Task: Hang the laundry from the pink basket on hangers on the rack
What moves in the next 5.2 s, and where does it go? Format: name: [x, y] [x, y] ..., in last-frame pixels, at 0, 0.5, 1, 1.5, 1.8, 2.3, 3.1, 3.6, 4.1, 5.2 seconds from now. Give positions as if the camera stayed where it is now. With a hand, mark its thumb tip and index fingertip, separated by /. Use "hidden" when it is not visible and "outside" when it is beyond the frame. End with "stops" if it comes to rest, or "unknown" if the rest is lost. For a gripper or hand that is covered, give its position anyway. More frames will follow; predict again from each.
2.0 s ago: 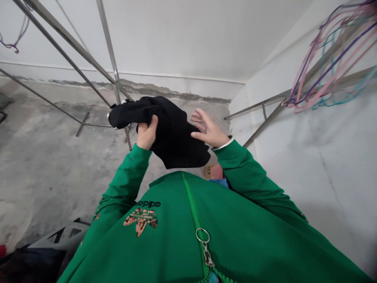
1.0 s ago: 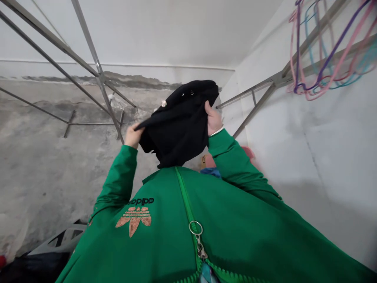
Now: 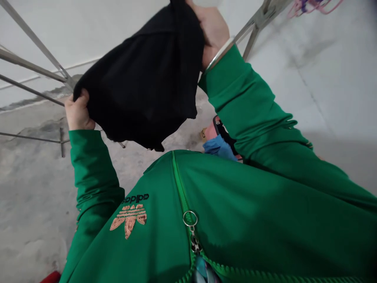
black buttoned cardigan: [147, 83] [184, 72] [181, 106] [147, 130] [142, 139] [161, 121] [146, 118] [139, 133] [153, 115] [136, 94]
purple hanger: [315, 5] [315, 5] [315, 5] [315, 5] [315, 5] [315, 5] [315, 5] [315, 5] [315, 5] [212, 61]
left hand: [89, 87]/[86, 92] [114, 119]/[110, 116] [107, 92]/[107, 95] [157, 103]/[154, 110] [125, 108]/[123, 121] [131, 120]/[126, 115] [110, 117]/[113, 108] [103, 106]/[109, 101] [115, 95]/[117, 89] [81, 41]/[74, 39]

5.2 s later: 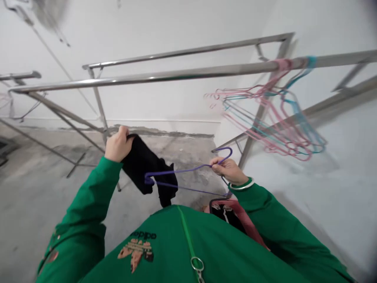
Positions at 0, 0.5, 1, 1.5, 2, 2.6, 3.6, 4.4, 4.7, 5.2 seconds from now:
black buttoned cardigan: [148, 167] [147, 154] [155, 158] [160, 154] [167, 158] [158, 178] [141, 161] [147, 165] [150, 166] [161, 173]
purple hanger: [197, 175] [141, 169] [143, 149] [150, 149] [164, 150] [164, 172] [141, 145] [138, 150] [132, 157] [136, 159]
left hand: [131, 138]/[129, 135] [140, 118]/[137, 120] [122, 129]/[124, 126] [131, 138]/[130, 132] [145, 153]/[146, 145] [152, 150]/[150, 148] [127, 139]/[122, 140] [121, 135]/[122, 134] [122, 143]/[123, 135] [113, 162]/[115, 149]
right hand: [212, 167]/[211, 168] [156, 153]/[159, 154] [161, 137]/[163, 139] [172, 128]/[175, 129] [176, 127]/[177, 129] [177, 166]/[173, 165] [191, 153]/[189, 144] [183, 154]/[180, 151] [181, 152]/[180, 151] [188, 148]/[186, 149]

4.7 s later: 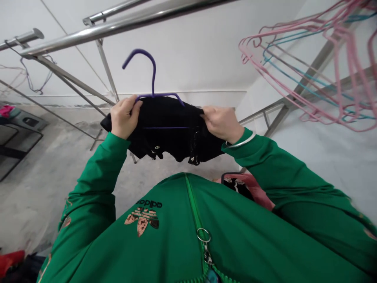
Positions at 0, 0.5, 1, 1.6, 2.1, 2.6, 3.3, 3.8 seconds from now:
black buttoned cardigan: [168, 130] [179, 138] [169, 131] [173, 125] [165, 123] [154, 127] [157, 121] [146, 138]
purple hanger: [154, 106] [164, 112] [162, 108] [165, 98] [164, 89] [156, 92] [149, 93] [124, 103]
left hand: [139, 103]/[138, 95] [129, 128]/[131, 114] [119, 116]/[124, 110] [124, 118]/[124, 107] [121, 127]/[115, 110] [91, 111]/[97, 115] [119, 106]/[118, 109] [109, 119]/[107, 114]
right hand: [202, 114]/[201, 114] [211, 109]/[208, 112] [207, 107]/[203, 109] [212, 97]/[206, 98] [202, 93]/[199, 94] [190, 98]/[186, 98] [185, 102]/[185, 103] [149, 120]/[146, 121]

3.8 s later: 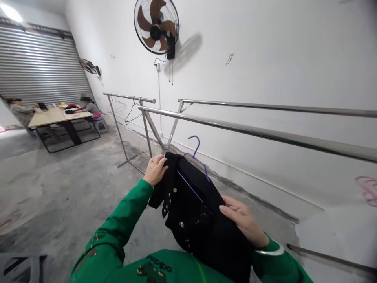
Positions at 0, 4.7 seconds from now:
black buttoned cardigan: [197, 216] [170, 154]
purple hanger: [191, 165] [160, 116]
left hand: [166, 166]/[167, 161] [196, 233]/[198, 227]
right hand: [218, 206]/[209, 200] [270, 245]/[264, 244]

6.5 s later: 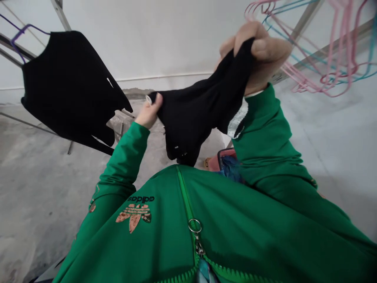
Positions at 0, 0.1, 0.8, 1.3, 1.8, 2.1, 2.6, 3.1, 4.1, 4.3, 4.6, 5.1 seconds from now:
black top with white lace collar: [194, 114] [191, 111] [183, 127] [189, 135] [183, 144] [175, 146] [176, 148] [185, 139] [179, 142] [164, 146] [151, 147] [166, 141]
pink hanger: hidden hidden hidden hidden [338, 2] [338, 2] outside [276, 75] [206, 81] [220, 92] [214, 133] [186, 128]
left hand: [159, 92]/[167, 100] [147, 78]/[155, 92] [174, 110]/[165, 109] [157, 127]/[160, 126] [180, 119]/[183, 121] [168, 120]/[172, 118] [160, 124]/[165, 121] [168, 114]/[172, 113] [165, 120]/[160, 123] [153, 119]/[148, 121] [131, 119]/[130, 118] [166, 127]/[169, 126]
right hand: [236, 38]/[238, 56] [240, 48]/[239, 66] [188, 104]/[179, 105] [209, 109]/[201, 107] [195, 132]/[187, 125] [233, 88]/[230, 84] [328, 19]/[335, 30] [249, 101]/[244, 106] [200, 110]/[207, 105] [221, 99]/[217, 94] [213, 129]/[206, 130] [178, 124]/[177, 131]

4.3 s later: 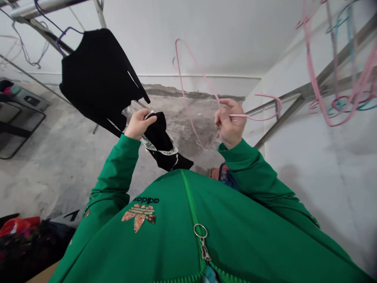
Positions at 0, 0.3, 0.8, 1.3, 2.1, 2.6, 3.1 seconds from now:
black top with white lace collar: [162, 143] [152, 142] [166, 140] [171, 136] [165, 136] [171, 135] [169, 132]
pink hanger: [209, 106] [198, 142] [180, 132] [185, 111] [164, 116] [164, 119] [157, 105]
left hand: [156, 118]/[152, 119] [139, 115]/[139, 114] [169, 127]/[172, 126] [163, 115]/[162, 115] [147, 121]/[148, 119] [145, 123]/[147, 121] [139, 108]/[139, 108]
right hand: [218, 112]/[217, 105] [206, 138]/[201, 137] [178, 127]/[178, 132] [182, 138]/[177, 134] [200, 133]/[197, 130] [206, 127]/[204, 126] [210, 129]/[208, 117]

